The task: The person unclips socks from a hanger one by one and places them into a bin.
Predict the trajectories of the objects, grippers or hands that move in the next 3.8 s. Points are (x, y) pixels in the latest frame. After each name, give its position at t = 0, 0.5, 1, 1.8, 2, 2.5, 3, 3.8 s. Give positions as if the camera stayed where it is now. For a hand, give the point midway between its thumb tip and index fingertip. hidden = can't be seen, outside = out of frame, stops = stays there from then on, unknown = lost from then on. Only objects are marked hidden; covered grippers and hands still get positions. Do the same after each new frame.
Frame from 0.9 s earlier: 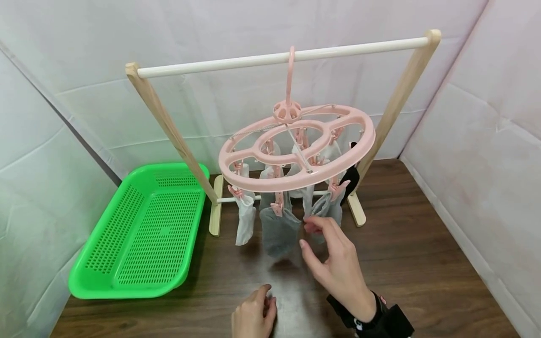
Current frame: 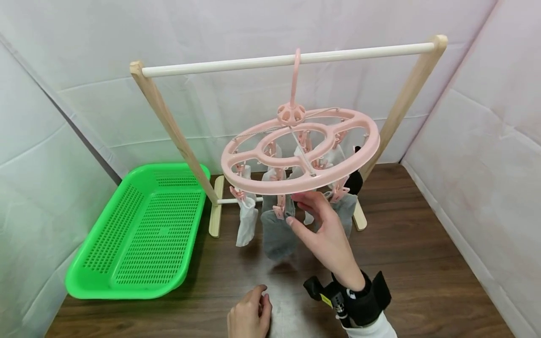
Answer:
gray sock: (278, 235) (278, 235) (278, 235) (278, 235) (279, 243) (279, 246) (277, 253) (248, 250)
left hand: (270, 287) (266, 287) (266, 280) (271, 238) (273, 231) (278, 236) (275, 239) (246, 237)
right hand: (292, 205) (279, 203) (275, 198) (276, 203) (274, 204) (277, 201) (279, 199) (285, 192)

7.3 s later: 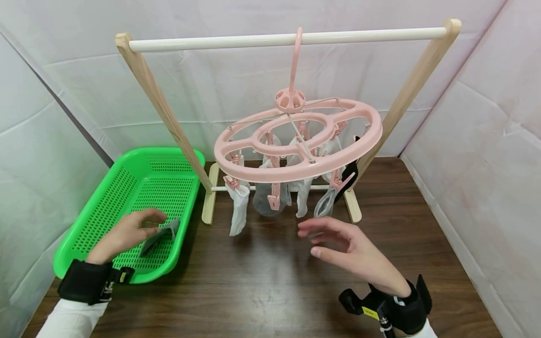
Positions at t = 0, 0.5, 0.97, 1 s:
left hand: (172, 223) (184, 229) (197, 239) (198, 240)
right hand: (307, 234) (347, 214) (361, 189) (361, 187)

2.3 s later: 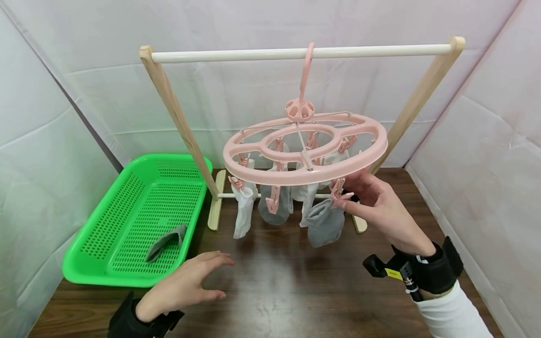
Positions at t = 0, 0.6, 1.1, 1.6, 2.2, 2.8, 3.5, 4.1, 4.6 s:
gray sock: (325, 223) (313, 230) (296, 231) (285, 229) (278, 227) (272, 229) (274, 233) (253, 232) (219, 225)
left hand: (235, 275) (238, 270) (256, 243) (278, 227) (279, 216) (273, 219) (264, 224) (249, 222) (217, 215)
right hand: (336, 192) (320, 200) (302, 201) (292, 198) (283, 195) (284, 196) (292, 181) (296, 185) (303, 186)

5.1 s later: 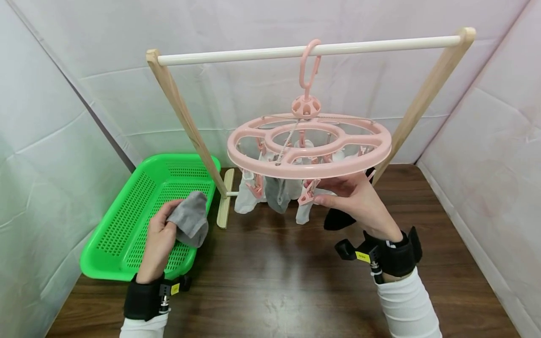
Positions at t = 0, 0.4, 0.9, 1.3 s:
gray sock: (191, 219) (177, 218) (176, 243) (176, 243)
left hand: (187, 208) (173, 203) (164, 205) (180, 207)
right hand: (314, 185) (317, 185) (317, 188) (319, 196)

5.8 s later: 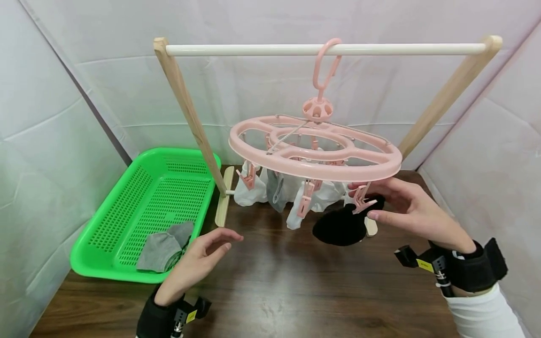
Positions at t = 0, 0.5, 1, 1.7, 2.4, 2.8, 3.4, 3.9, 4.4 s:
black sock: (342, 225) (337, 228) (328, 232) (316, 237) (314, 238) (314, 237) (294, 236) (261, 231) (220, 217)
left hand: (241, 238) (258, 239) (284, 232) (318, 231) (314, 230) (309, 232) (294, 230) (265, 218) (224, 206)
right hand: (364, 200) (357, 200) (347, 204) (330, 208) (329, 207) (331, 198) (334, 193) (337, 202) (344, 198)

